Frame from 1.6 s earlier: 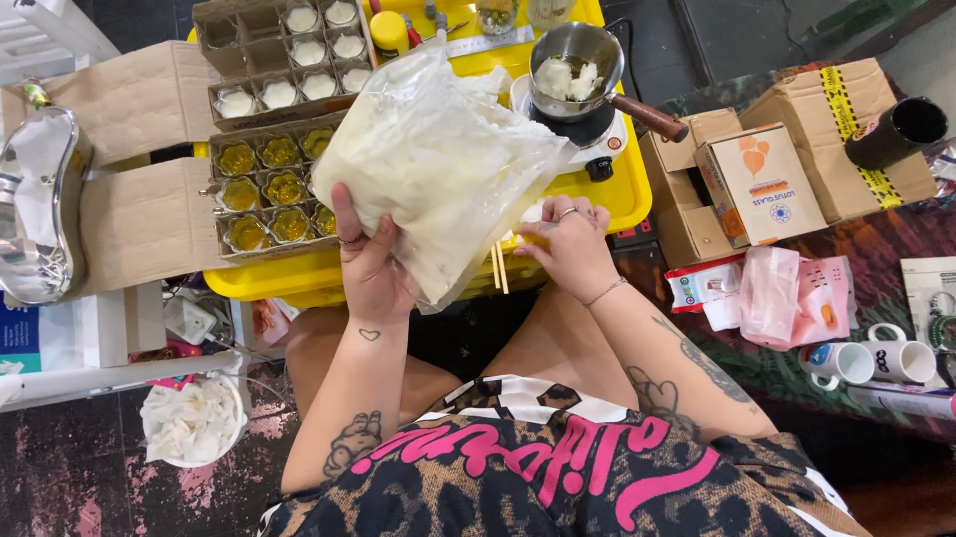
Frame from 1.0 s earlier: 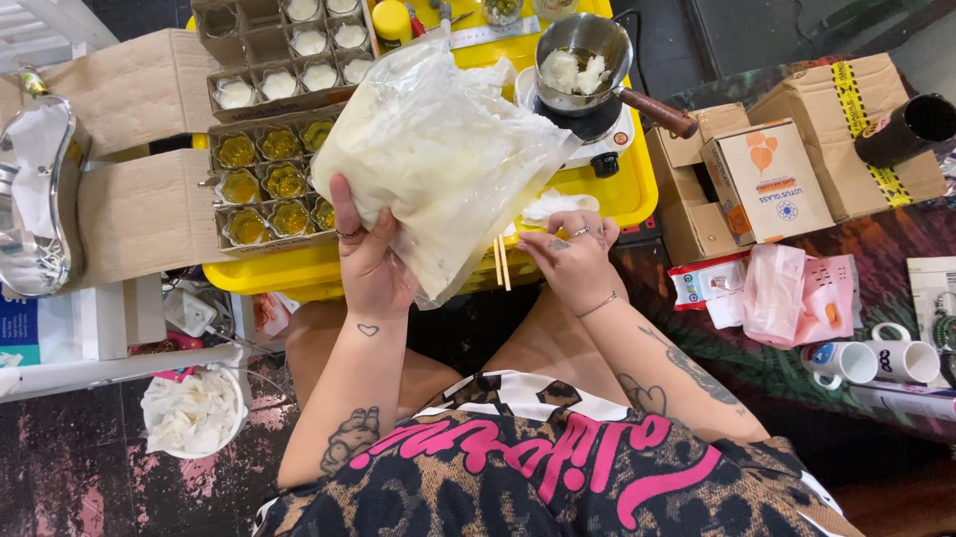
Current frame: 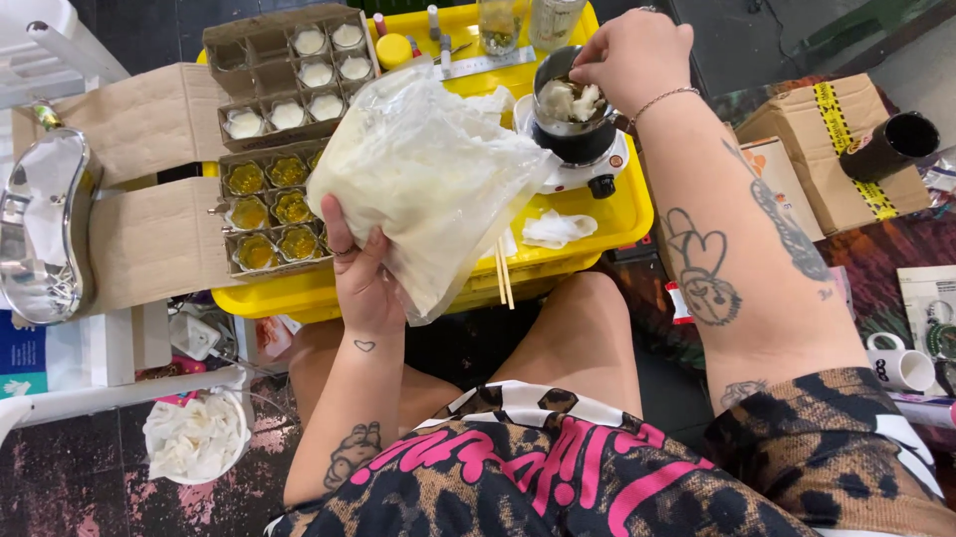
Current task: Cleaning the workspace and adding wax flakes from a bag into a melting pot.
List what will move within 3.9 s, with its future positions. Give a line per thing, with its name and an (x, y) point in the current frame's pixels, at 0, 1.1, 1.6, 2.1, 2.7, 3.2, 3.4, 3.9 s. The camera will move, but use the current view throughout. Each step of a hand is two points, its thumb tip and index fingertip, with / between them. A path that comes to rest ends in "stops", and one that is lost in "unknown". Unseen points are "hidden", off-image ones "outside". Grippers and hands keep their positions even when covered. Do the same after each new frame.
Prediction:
clear plastic bag of white wax flakes: (424, 182) (432, 178) (433, 182) (443, 187) (440, 185) (466, 175) (494, 169) (499, 191)
left hand: (379, 236)/(333, 195) (385, 231)/(338, 189) (385, 234)/(338, 191) (394, 242)/(348, 195) (387, 243)/(337, 197) (421, 248)/(368, 206) (453, 268)/(367, 224) (367, 272)/(385, 201)
right hand: (577, 81)/(586, 67) (591, 93)/(583, 67) (560, 160)/(572, 142) (544, 236)/(553, 236) (565, 235)/(561, 220) (535, 265)/(513, 215) (531, 246)/(519, 199) (564, 244)/(549, 219)

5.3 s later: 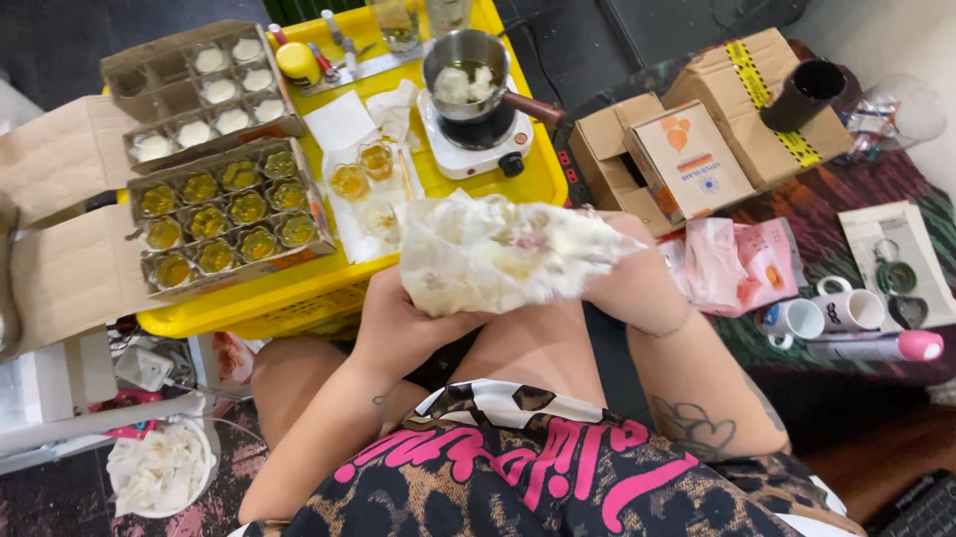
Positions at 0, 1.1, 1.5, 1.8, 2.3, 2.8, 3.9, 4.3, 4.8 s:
clear plastic bag of white wax flakes: (505, 254) (393, 100) (399, 76) (404, 71) (404, 71) (401, 72) (391, 66) (385, 61) (370, 28)
left hand: (480, 316)/(477, 274) (400, 66)/(384, 46) (407, 34)/(390, 21) (410, 19)/(393, 6) (410, 20)/(390, 10) (411, 21)/(394, 13) (402, 19)/(384, 4) (393, 19)/(378, 2) outside
right hand: (544, 280)/(537, 237) (463, 76)/(455, 58) (479, 30)/(466, 26) (485, 15)/(472, 12) (487, 19)/(472, 16) (493, 13)/(465, 11) (488, 20)/(471, 20) (489, 17)/(469, 24) (551, 26)/(485, 37)

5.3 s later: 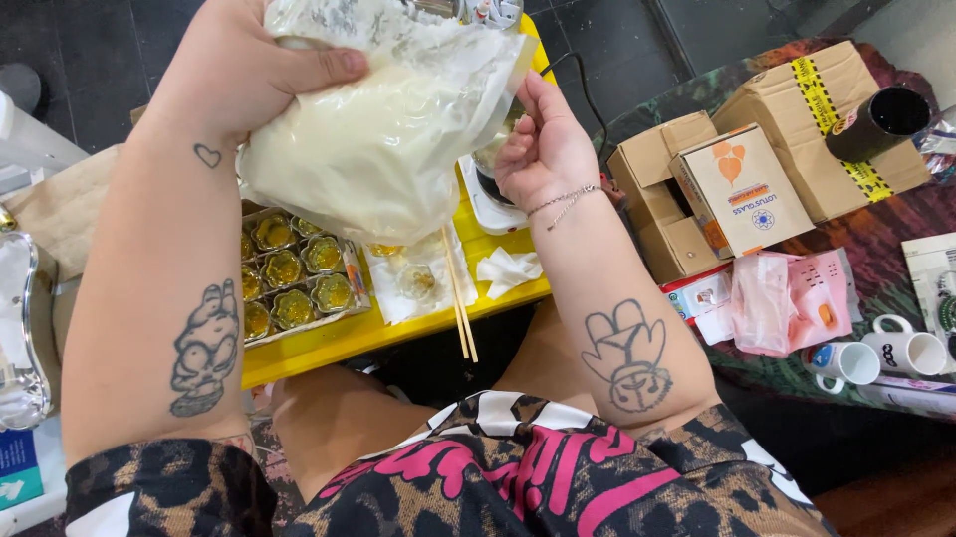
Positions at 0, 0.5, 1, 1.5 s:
clear plastic bag of white wax flakes: (385, 116) (373, 120) (380, 123) (391, 137)
left hand: (364, 63)/(350, 22) (348, 65)/(329, 13) (352, 61)/(332, 13) (353, 98)/(348, 84)
right hand: (534, 74)/(524, 84) (547, 74)/(492, 85) (502, 99)/(510, 119) (522, 138)/(534, 120)

